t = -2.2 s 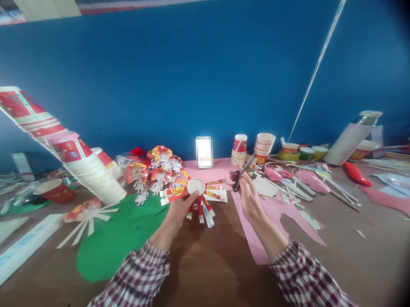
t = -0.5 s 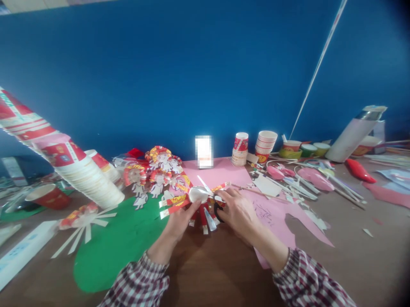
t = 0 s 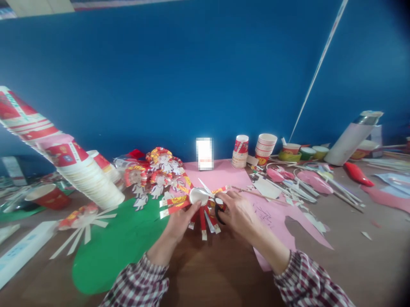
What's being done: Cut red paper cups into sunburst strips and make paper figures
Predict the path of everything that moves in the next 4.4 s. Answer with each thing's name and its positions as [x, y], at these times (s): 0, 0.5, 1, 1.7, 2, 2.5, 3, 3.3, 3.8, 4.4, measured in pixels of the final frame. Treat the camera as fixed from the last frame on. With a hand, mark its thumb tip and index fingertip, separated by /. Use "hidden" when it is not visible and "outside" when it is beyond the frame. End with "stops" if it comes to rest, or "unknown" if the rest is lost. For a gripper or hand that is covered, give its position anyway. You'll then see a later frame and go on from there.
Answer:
red paper cup cut into sunburst strips: [198, 197] [198, 197] [198, 199] [197, 201] [199, 202] [199, 203] [198, 203] [197, 204] [199, 208] [198, 208]
left hand: [200, 200]/[200, 194] [199, 200]/[199, 194] [199, 200]/[200, 196] [197, 202]/[199, 199] [200, 204]/[202, 201] [198, 206]/[202, 203] [197, 204]/[201, 200] [196, 204]/[200, 200] [197, 208]/[201, 201] [197, 208]/[201, 199]
right hand: [221, 209]/[216, 198] [224, 209]/[217, 199] [225, 209]/[217, 201] [226, 210]/[219, 204] [225, 210]/[218, 203] [227, 211]/[218, 205] [226, 212]/[219, 208] stops

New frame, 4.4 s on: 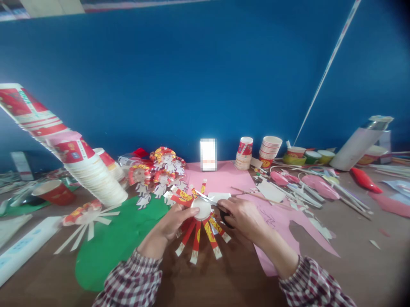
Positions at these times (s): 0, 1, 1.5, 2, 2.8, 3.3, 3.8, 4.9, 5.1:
red paper cup cut into sunburst strips: [201, 209] [193, 196] [213, 207] [219, 198] [214, 207] [211, 214] [203, 202] stops
black-handled scissors: [217, 205] [231, 196] [230, 199] [238, 193] [232, 199] [226, 203] [215, 208] stops
left hand: [200, 209]/[204, 200] [194, 200]/[194, 196] [204, 215]/[210, 208] [188, 194]/[182, 182] [181, 220]/[202, 208] unknown
right hand: [228, 214]/[223, 212] [224, 199]/[224, 192] [222, 200]/[221, 200] [228, 194]/[235, 199] [222, 201]/[227, 200] [216, 208]/[221, 201] [213, 209]/[212, 214] [212, 212]/[211, 222] [212, 213]/[212, 224]

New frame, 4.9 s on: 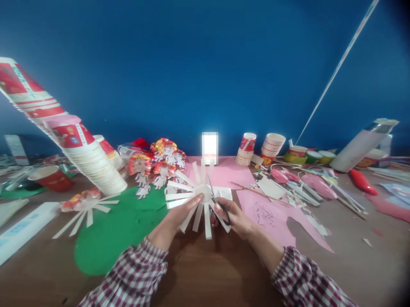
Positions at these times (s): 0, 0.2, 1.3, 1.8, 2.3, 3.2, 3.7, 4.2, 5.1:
red paper cup cut into sunburst strips: [204, 194] [204, 194] [204, 195] [203, 194] [205, 195] [205, 194] [199, 189] [198, 190] [175, 206]
black-handled scissors: [216, 202] [216, 202] [216, 201] [216, 201] [217, 201] [219, 199] [224, 195] [232, 189] [239, 189]
right hand: [215, 204]/[212, 214] [214, 206]/[213, 216] [213, 206]/[214, 212] [212, 205]/[212, 211] [212, 206]/[213, 209] [212, 206]/[214, 205] [219, 201]/[220, 196] [233, 200]/[234, 182] [247, 194]/[246, 196]

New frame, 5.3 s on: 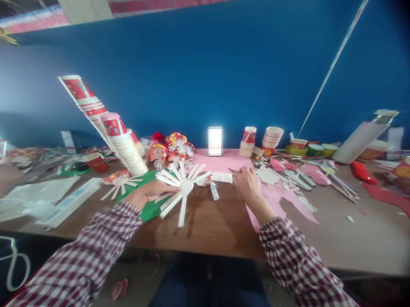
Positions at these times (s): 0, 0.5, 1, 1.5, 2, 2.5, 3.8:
red paper cup cut into sunburst strips: [186, 187] [186, 206] [208, 207] [209, 205] [206, 205] stops
black-handled scissors: [236, 172] [245, 180] stops
white and blue glue stick: [214, 191] [221, 186] [227, 182] stops
paper figure with red and yellow headdress: [203, 178] [203, 178] [203, 178] [203, 178] [203, 178] [204, 177] [190, 160]
left hand: [180, 191]/[181, 185] [179, 206]/[184, 199] [204, 203]/[205, 197] [208, 205]/[213, 200] [207, 211]/[213, 204] [200, 184]/[200, 177] [189, 156]/[193, 154]
right hand: [234, 179]/[234, 181] [228, 188]/[225, 184] [231, 187]/[229, 182] [226, 185]/[223, 181] [210, 203]/[208, 205] [209, 205]/[207, 202] [210, 205]/[210, 207]

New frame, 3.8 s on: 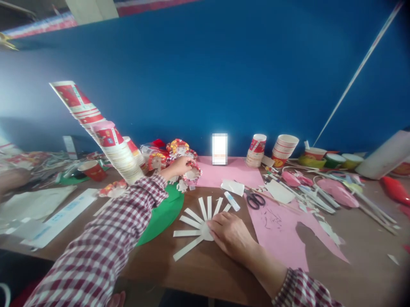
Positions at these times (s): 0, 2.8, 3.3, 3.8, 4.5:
red paper cup cut into sunburst strips: [208, 229] [210, 232] [209, 230] [210, 223] [202, 220]
left hand: [191, 167]/[196, 164] [215, 239]/[221, 229] [214, 239]/[220, 229] [218, 223]/[217, 224] [200, 201]/[205, 197]

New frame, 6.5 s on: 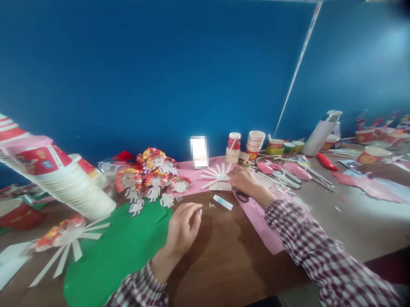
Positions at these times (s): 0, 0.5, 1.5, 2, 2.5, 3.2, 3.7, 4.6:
white and blue glue stick: [223, 202] [223, 202] [211, 207] [214, 193] [291, 157] [243, 181] [222, 195] [208, 202]
left hand: [198, 213]/[201, 207] [203, 217]/[206, 214] [201, 213]/[201, 205] [204, 214]/[203, 206] [205, 216]/[205, 211] [206, 219]/[209, 221] [189, 202]/[190, 197] [193, 200]/[191, 196]
right hand: [230, 178]/[230, 178] [221, 190]/[223, 192] [212, 207]/[214, 211] [215, 197]/[214, 196] [282, 155]/[281, 155] [243, 181]/[239, 179] [215, 199]/[215, 201] [211, 206]/[207, 202]

